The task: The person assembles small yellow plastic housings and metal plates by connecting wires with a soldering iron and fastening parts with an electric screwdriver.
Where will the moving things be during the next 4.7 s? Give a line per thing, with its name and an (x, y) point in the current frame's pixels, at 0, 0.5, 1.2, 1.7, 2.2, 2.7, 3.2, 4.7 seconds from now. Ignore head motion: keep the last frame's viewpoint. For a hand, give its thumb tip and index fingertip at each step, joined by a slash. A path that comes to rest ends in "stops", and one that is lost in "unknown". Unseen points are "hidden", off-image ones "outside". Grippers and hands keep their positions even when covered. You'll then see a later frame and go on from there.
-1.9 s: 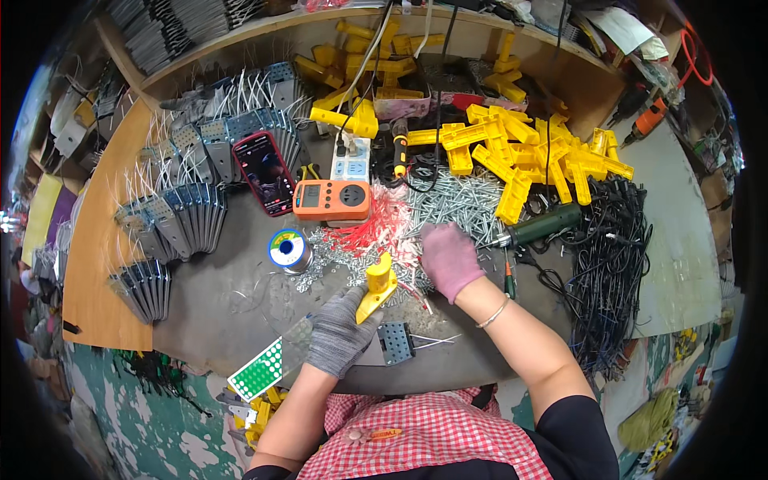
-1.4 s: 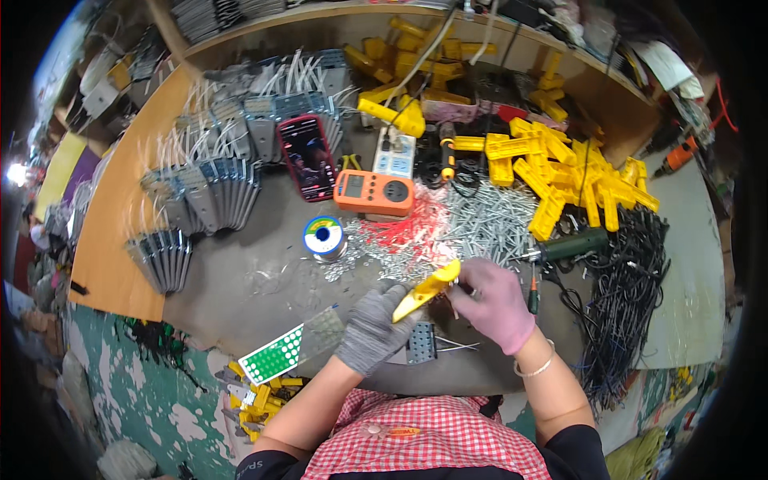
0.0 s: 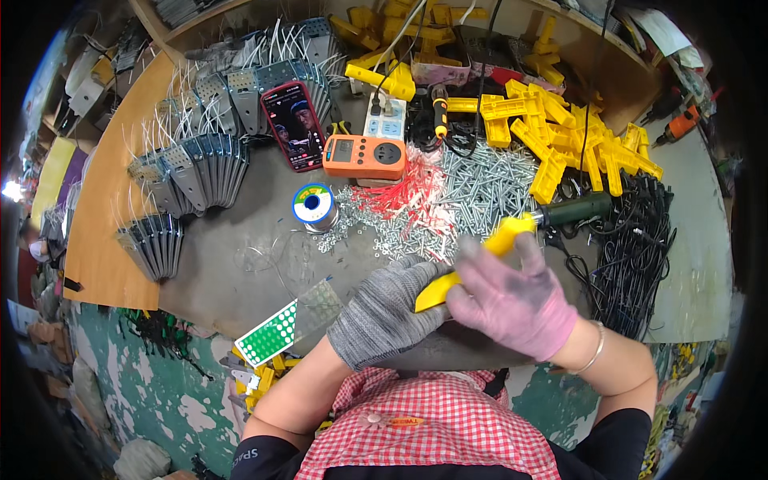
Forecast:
yellow plastic housing: (486, 250) (469, 294) (450, 302) (460, 304) (461, 298) (450, 300) (439, 304) (439, 303)
dark green electric screwdriver: (574, 211) (574, 211) (574, 211) (569, 210) (574, 204) (538, 272) (535, 272) (529, 274)
left hand: (446, 314)/(446, 265) (430, 336)/(435, 279) (433, 336)/(440, 279) (435, 337)/(442, 283) (438, 330)/(441, 276) (430, 334)/(435, 281) (422, 337)/(425, 282) (402, 315)/(396, 304)
right hand: (476, 290)/(468, 292) (494, 310)/(488, 285) (476, 319)/(470, 299) (574, 191)/(619, 197) (568, 189)/(592, 187) (564, 250)/(557, 243) (558, 254)/(548, 243) (555, 258)/(548, 241)

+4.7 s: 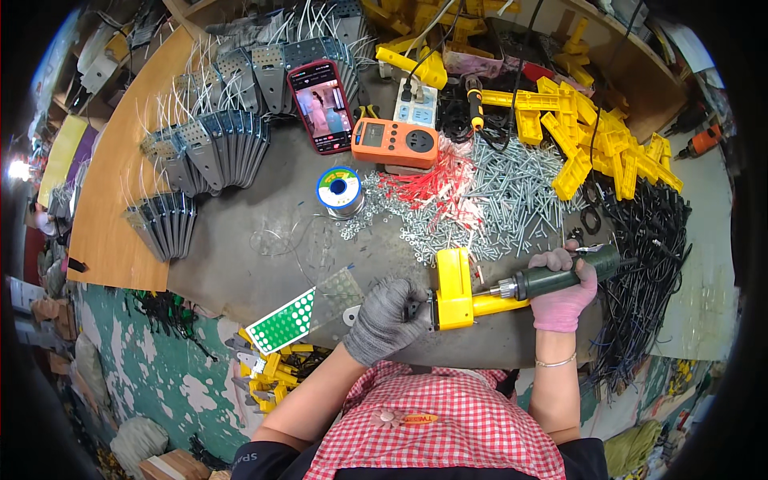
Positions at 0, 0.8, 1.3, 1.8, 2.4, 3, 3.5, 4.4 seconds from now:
metal plate with white leads: (420, 312) (421, 312) (420, 311) (420, 313) (399, 311) (389, 299) stops
dark green electric screwdriver: (554, 276) (556, 276) (556, 275) (557, 275) (578, 293) (564, 301) (561, 302) (557, 305)
left hand: (424, 309)/(419, 298) (423, 312)/(420, 301) (427, 308)/(421, 300) (422, 310)/(418, 302) (396, 242)/(394, 235) (409, 330)/(415, 324) (415, 329)/(422, 323) (423, 328)/(431, 321)
right hand: (581, 262)/(575, 245) (584, 261)/(574, 246) (582, 261)/(576, 246) (584, 260)/(576, 247) (605, 286)/(595, 264) (587, 292)/(577, 272) stops

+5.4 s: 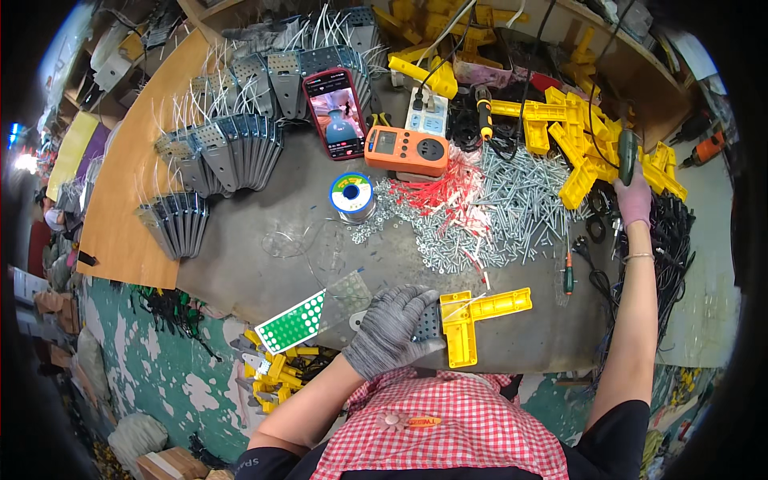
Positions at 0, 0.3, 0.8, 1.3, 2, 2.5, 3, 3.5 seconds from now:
yellow plastic housing: (467, 316) (463, 315) (466, 318) (466, 319) (463, 326) (458, 334) stops
metal plate with white leads: (420, 323) (417, 324) (423, 321) (423, 322) (420, 328) (410, 336) stops
dark green electric screwdriver: (628, 158) (621, 190) stops
black power cord: hidden hidden (600, 290) (597, 289) (589, 260) (578, 269) (579, 260) (575, 267)
left hand: (437, 342)/(433, 295) (435, 340)/(429, 295) (437, 337)/(440, 291) (435, 338)/(438, 294) (430, 345)/(438, 300) (447, 296)/(452, 279) (458, 266)/(457, 256) (454, 284)/(457, 269)
right hand: (622, 180)/(635, 160) (594, 285)/(607, 275) (595, 324)/(612, 314) (600, 301)/(600, 302) (527, 272)/(521, 284) (501, 279)/(493, 281) (494, 262)/(481, 259) (474, 281)/(474, 285)

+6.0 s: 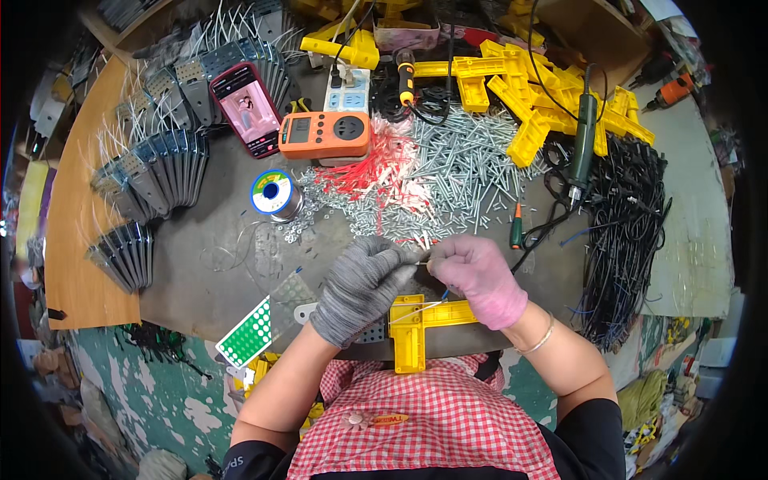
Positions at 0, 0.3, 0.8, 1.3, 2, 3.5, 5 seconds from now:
metal plate with white leads: (366, 331) (366, 331) (366, 331) (366, 331) (366, 331) (366, 331) (320, 307)
small red wire with white sleeves: hidden hidden hidden hidden (427, 241) (419, 236) (413, 295)
left hand: (409, 274)/(411, 256) (411, 281)/(413, 264) (437, 298)/(444, 275) (363, 319)/(374, 298) (404, 296)/(395, 280) (404, 252)/(402, 246) (399, 312)/(391, 304)
right hand: (435, 272)/(429, 273) (430, 279)/(424, 279) (451, 294)/(453, 297) (446, 286)/(443, 284) (457, 226)/(450, 221) (431, 233)/(423, 227) (422, 295)/(427, 286)

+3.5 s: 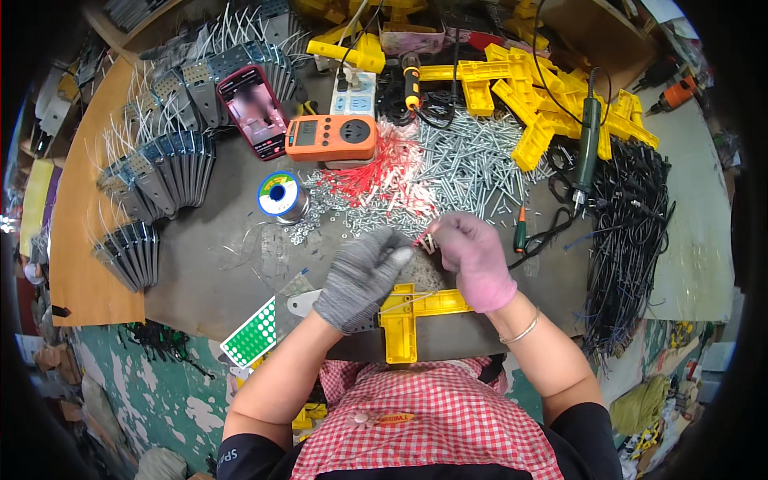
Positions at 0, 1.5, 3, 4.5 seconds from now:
metal plate with white leads: (314, 305) (324, 309) (331, 303) (323, 303)
small red wire with white sleeves: (425, 239) (418, 297) (438, 268) hidden
left hand: (410, 254)/(407, 249) (403, 313)/(396, 305) (415, 289)/(411, 283) (406, 283)/(409, 277)
right hand: (437, 235)/(429, 230) (426, 297)/(432, 289) (440, 268)/(428, 265) (427, 291)/(426, 289)

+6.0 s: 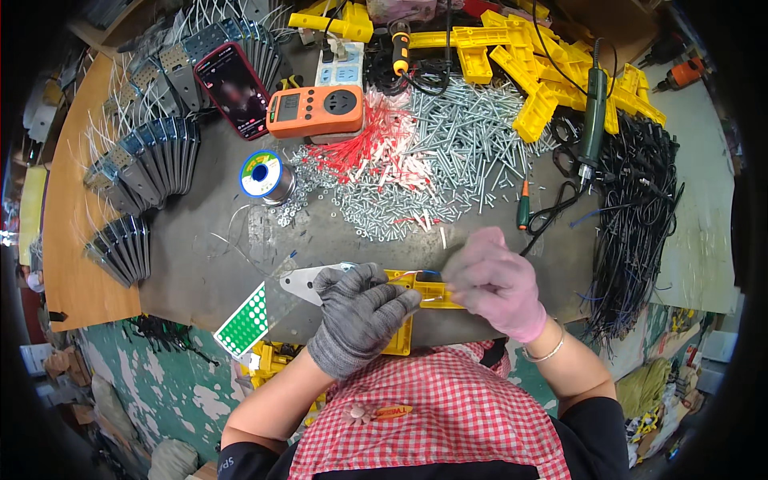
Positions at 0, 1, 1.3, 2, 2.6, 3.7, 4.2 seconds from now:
metal plate with white leads: (317, 283) (316, 287) (317, 285) (317, 282) (325, 279) (336, 282) (337, 279)
yellow and black soldering iron: (400, 49) (400, 49) (400, 49) (400, 49) (400, 49) (505, 166) (462, 190)
left hand: (400, 314)/(414, 299) (414, 309)/(414, 298) (415, 311)/(413, 295) (416, 320)/(415, 306) (409, 320)/(411, 307) (405, 323)/(406, 305) (402, 304)/(398, 293)
right hand: (453, 293)/(451, 285) (445, 302)/(447, 296) (447, 304)/(449, 300) (448, 313)/(442, 308) (439, 265)/(440, 252) (513, 147)/(493, 153) (457, 172)/(450, 185)

